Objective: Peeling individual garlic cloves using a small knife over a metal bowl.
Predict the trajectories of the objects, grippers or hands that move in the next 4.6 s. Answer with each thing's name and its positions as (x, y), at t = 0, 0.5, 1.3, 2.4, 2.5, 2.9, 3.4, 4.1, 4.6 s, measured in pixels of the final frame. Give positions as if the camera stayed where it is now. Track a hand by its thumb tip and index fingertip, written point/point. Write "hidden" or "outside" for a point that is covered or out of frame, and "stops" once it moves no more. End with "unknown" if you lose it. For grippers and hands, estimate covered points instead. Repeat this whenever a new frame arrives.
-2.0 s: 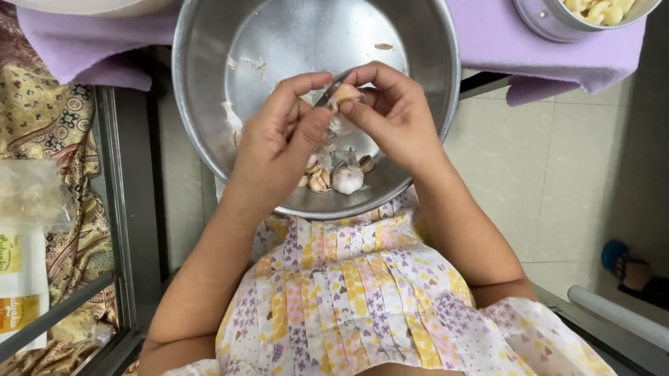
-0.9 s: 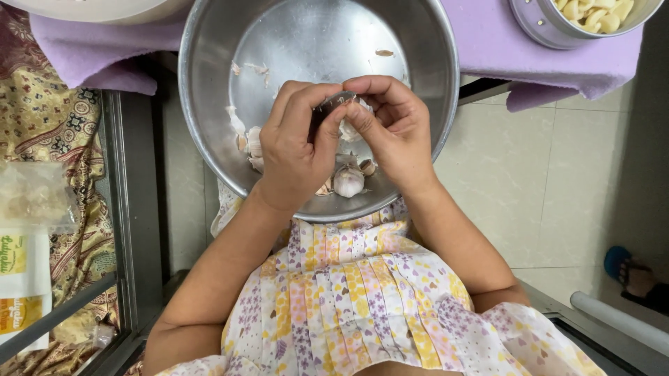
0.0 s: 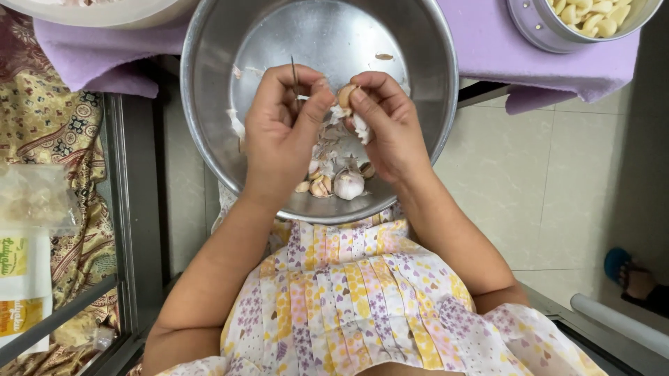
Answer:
small knife with green handle: (296, 92) (317, 135) (360, 111) (329, 98) (342, 110) (346, 114) (340, 102) (295, 59) (349, 116)
plump garlic clove: (347, 95) (363, 90) (381, 88) (364, 90) (365, 86) (367, 89) (361, 97) (367, 108) (369, 86)
left hand: (325, 94)/(317, 82) (324, 90)/(339, 75) (349, 125)/(368, 87) (329, 108)/(331, 71) (345, 120)/(347, 78) (347, 125)/(356, 86) (335, 113)/(350, 80) (292, 76)/(296, 35) (345, 127)/(358, 84)
right hand: (353, 96)/(355, 85) (372, 90)/(366, 69) (382, 86)/(366, 65) (371, 96)/(367, 72) (374, 97)/(368, 65) (374, 101)/(369, 72) (371, 101)/(364, 77) (373, 123)/(362, 88) (377, 107)/(366, 64)

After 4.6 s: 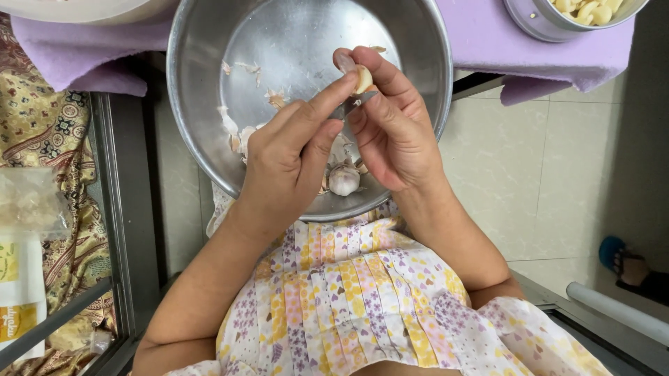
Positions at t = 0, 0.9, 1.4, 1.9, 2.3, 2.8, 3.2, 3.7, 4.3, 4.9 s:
small knife with green handle: (341, 111) (307, 75) (332, 108) (340, 102) (289, 70) (325, 109) (326, 109) (325, 101) (331, 108) (334, 100)
plump garlic clove: (362, 79) (347, 98) (352, 72) (355, 79) (341, 93) (348, 88) (352, 87) (356, 89) (355, 84) (358, 90)
left hand: (337, 123)/(349, 78) (302, 90)/(311, 48) (332, 118)/(331, 66) (318, 112)/(339, 80) (290, 85)/(294, 42) (324, 120)/(329, 69) (321, 119)/(332, 77) (321, 113)/(335, 75) (329, 121)/(336, 74) (324, 112)/(333, 78)
right hand: (370, 100)/(358, 57) (357, 107)/(348, 69) (363, 91)/(355, 52) (360, 95)/(359, 62) (352, 102)/(342, 74) (357, 100)/(348, 69) (363, 98)/(352, 67) (369, 95)/(358, 63) (376, 82)/(357, 68) (375, 84)/(356, 74)

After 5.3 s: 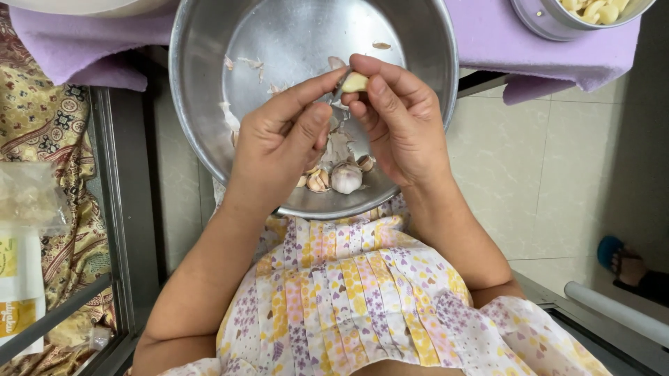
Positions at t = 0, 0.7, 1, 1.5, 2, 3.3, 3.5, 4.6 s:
small knife with green handle: (334, 96) (312, 84) (309, 86) (330, 103) (354, 118) (314, 86) (316, 92) (354, 111)
plump garlic clove: (355, 82) (368, 84) (377, 84) (377, 84) (374, 90) (372, 87) (373, 88) (377, 94)
left hand: (324, 109)/(338, 71) (307, 103)/(316, 56) (306, 100)/(314, 62) (329, 115)/(341, 83) (349, 133)/(363, 90) (308, 101)/(320, 52) (312, 107)/(323, 65) (334, 129)/(363, 92)
right hand: (372, 84)/(357, 60) (374, 95)/(379, 45) (383, 93)/(395, 44) (386, 90)/(397, 43) (383, 95)/(375, 65) (391, 97)/(371, 64) (394, 92)/(369, 66) (377, 110)/(369, 77)

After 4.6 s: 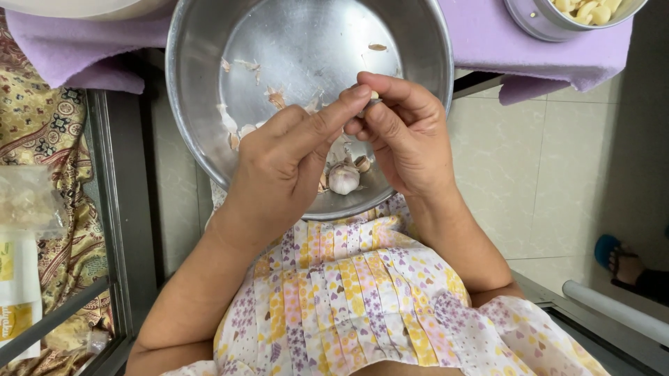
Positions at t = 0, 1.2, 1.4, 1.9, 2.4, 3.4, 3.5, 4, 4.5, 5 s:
small knife with green handle: (349, 114) (346, 121) (342, 119) (342, 118) (345, 115) (344, 119) (346, 120) (348, 120) (326, 105) (349, 115)
left hand: (330, 131)/(358, 95) (318, 135)/(356, 95) (334, 129)/(359, 94) (332, 130)/(357, 89) (322, 128)/(351, 90) (338, 132)/(351, 82) (340, 133)/(356, 85) (318, 132)/(355, 93) (319, 118)/(336, 72) (338, 129)/(356, 87)

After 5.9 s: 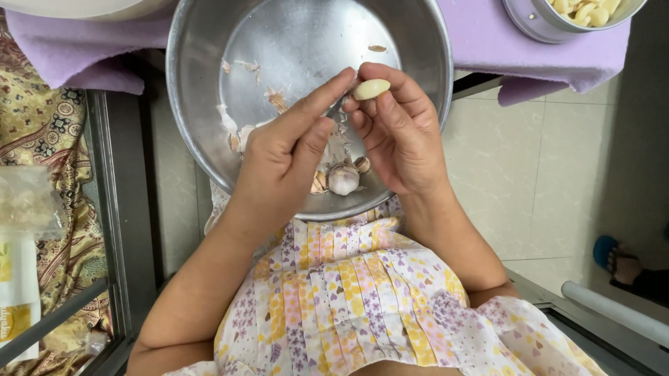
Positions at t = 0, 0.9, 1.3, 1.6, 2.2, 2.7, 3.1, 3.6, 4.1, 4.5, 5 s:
small knife with green handle: (333, 109) (346, 114) (354, 110) (334, 99) (357, 104) (292, 95) (283, 82) (270, 84) (304, 95) (308, 89) (323, 84)
plump garlic clove: (371, 89) (371, 88) (372, 89) (366, 90) (377, 87) (518, 7) hidden hidden hidden hidden hidden
partial garlic bulb with papery skin: hidden hidden hidden hidden hidden hidden hidden hidden (330, 107) (344, 97) (357, 90)
left hand: (331, 123)/(348, 76) (338, 130)/(354, 82) (330, 130)/(359, 91) (331, 116)/(347, 72) (349, 122)/(366, 84) (293, 102)/(297, 59) (283, 89)/(282, 65) (268, 88)/(270, 51) (313, 110)/(309, 99) (312, 94)/(323, 86) (338, 82)/(343, 79)
right hand: (385, 100)/(366, 70) (373, 103)/(369, 59) (373, 100)/(368, 63) (373, 102)/(369, 59) (380, 98)/(372, 62) (541, 7)/outside (420, 42)/(417, 18) (309, 134)/(296, 125) (317, 107)/(320, 96) (336, 94)/(338, 76) (350, 89)/(352, 64)

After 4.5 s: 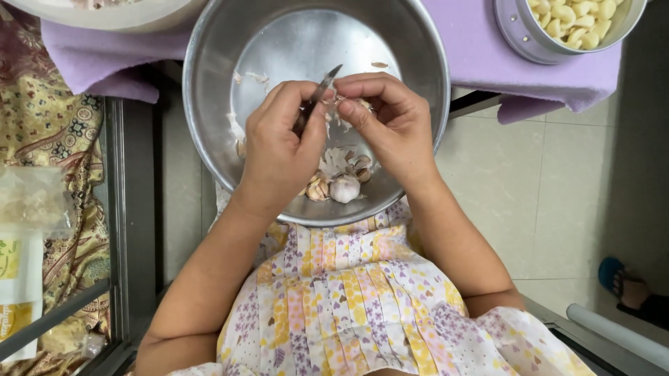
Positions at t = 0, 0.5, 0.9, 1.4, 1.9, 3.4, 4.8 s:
small knife with green handle: (315, 98) (329, 93) (342, 108) (344, 116) (298, 102) (351, 80) (333, 84)
partial garlic bulb with papery skin: (348, 107) (360, 100) (358, 97) (358, 107) (363, 103) hidden hidden
small garlic clove with brownish skin: hidden hidden hidden hidden (328, 88) (368, 64) (353, 56)
left hand: (318, 103)/(329, 96) (343, 91)/(347, 90) (358, 103)/(347, 90) (354, 108)/(355, 102) (311, 71)/(325, 83) (343, 103)/(357, 46) (333, 99)/(341, 39)
right hand: (340, 104)/(343, 88) (353, 99)/(356, 77) (370, 93)/(356, 83) (373, 97)/(346, 83) (380, 81)/(366, 76) (365, 73)/(374, 49) (352, 67)/(358, 48)

